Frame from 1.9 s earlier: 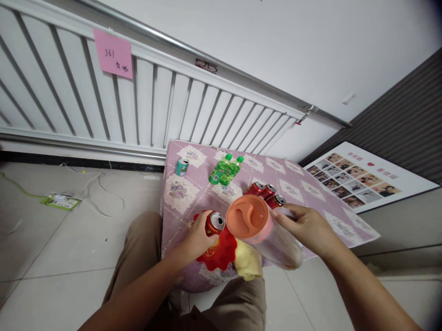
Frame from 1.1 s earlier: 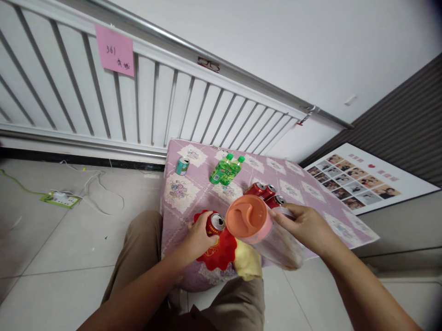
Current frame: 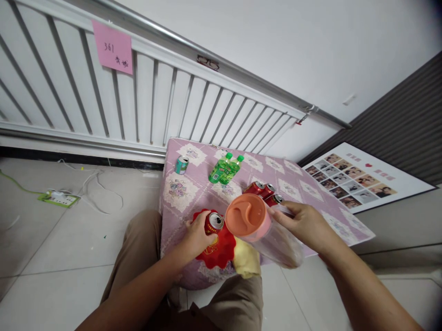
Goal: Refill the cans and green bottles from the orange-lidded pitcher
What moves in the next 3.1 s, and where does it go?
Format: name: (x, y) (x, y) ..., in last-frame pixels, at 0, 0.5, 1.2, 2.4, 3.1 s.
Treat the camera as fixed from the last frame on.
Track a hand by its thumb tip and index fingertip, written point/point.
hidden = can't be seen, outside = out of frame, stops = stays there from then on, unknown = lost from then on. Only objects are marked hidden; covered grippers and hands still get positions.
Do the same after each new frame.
right hand: (269, 209)/(277, 221) (268, 209)/(277, 221) (268, 207)/(279, 221) (270, 206)/(286, 221) (271, 207)/(285, 220)

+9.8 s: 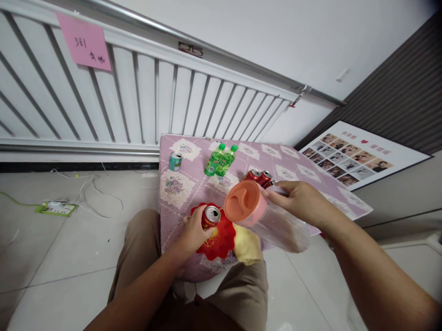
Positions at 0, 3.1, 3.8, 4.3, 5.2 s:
clear pitcher with orange lid: (264, 217) hidden (261, 214) (264, 186) (242, 183)

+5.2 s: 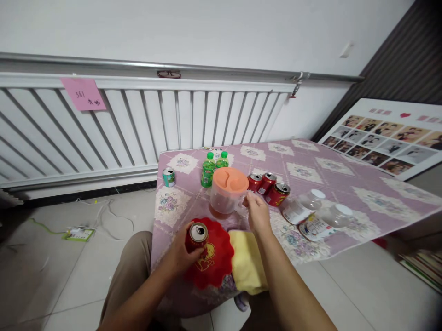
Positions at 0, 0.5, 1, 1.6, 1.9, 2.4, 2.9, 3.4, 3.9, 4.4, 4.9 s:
yellow cloth: (247, 262) (246, 261) (244, 264) (224, 236) (213, 225) (225, 237) (226, 238) (232, 255) (258, 251) (249, 254) (251, 258)
right hand: (247, 192)/(243, 197) (250, 244)/(258, 234) (246, 249)/(247, 243) (224, 226)/(215, 208) (208, 226)/(192, 219) (217, 231)/(203, 226) (221, 235)/(204, 226) (228, 254)/(207, 246) (258, 235)/(258, 228) (248, 240)/(249, 232) (255, 235)/(257, 226)

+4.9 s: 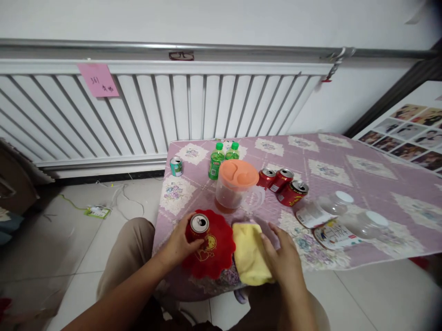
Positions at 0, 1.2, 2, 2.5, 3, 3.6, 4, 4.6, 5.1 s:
red drink can: (198, 228) (201, 234) (285, 223) (281, 199) (279, 198) (279, 193) stops
left hand: (201, 240)/(197, 214) (201, 246)/(197, 214) (181, 210)/(179, 206) (183, 212)/(180, 211) (182, 213)/(179, 212) (183, 213)/(180, 212) (183, 212)/(180, 212) (182, 210)/(183, 210) (180, 185)/(172, 178)
right hand: (261, 234)/(265, 225) (201, 248)/(205, 219) (274, 227)/(290, 216) (271, 200)/(286, 195) (275, 207)/(284, 211) (273, 201)/(279, 209) (274, 205)/(279, 212) (280, 227)/(284, 235) (277, 229)/(281, 234)

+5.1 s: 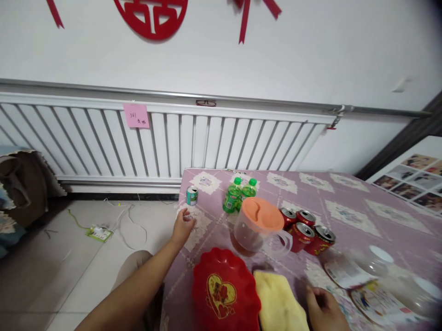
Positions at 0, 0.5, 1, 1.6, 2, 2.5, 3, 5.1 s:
clear pitcher with orange lid: (257, 226) (257, 226) (257, 226) (257, 226) (257, 226) (257, 226) (257, 226) (266, 224)
teal drink can: (192, 196) (191, 194) (191, 194) (204, 245) (213, 267) (217, 270) (219, 271) (222, 273)
left hand: (195, 218)/(187, 209) (195, 200)/(185, 189) (197, 200)/(190, 192) (206, 258)/(201, 227) (217, 284)/(212, 250) (221, 290)/(215, 256) (221, 290)/(216, 259) (222, 291)/(217, 262)

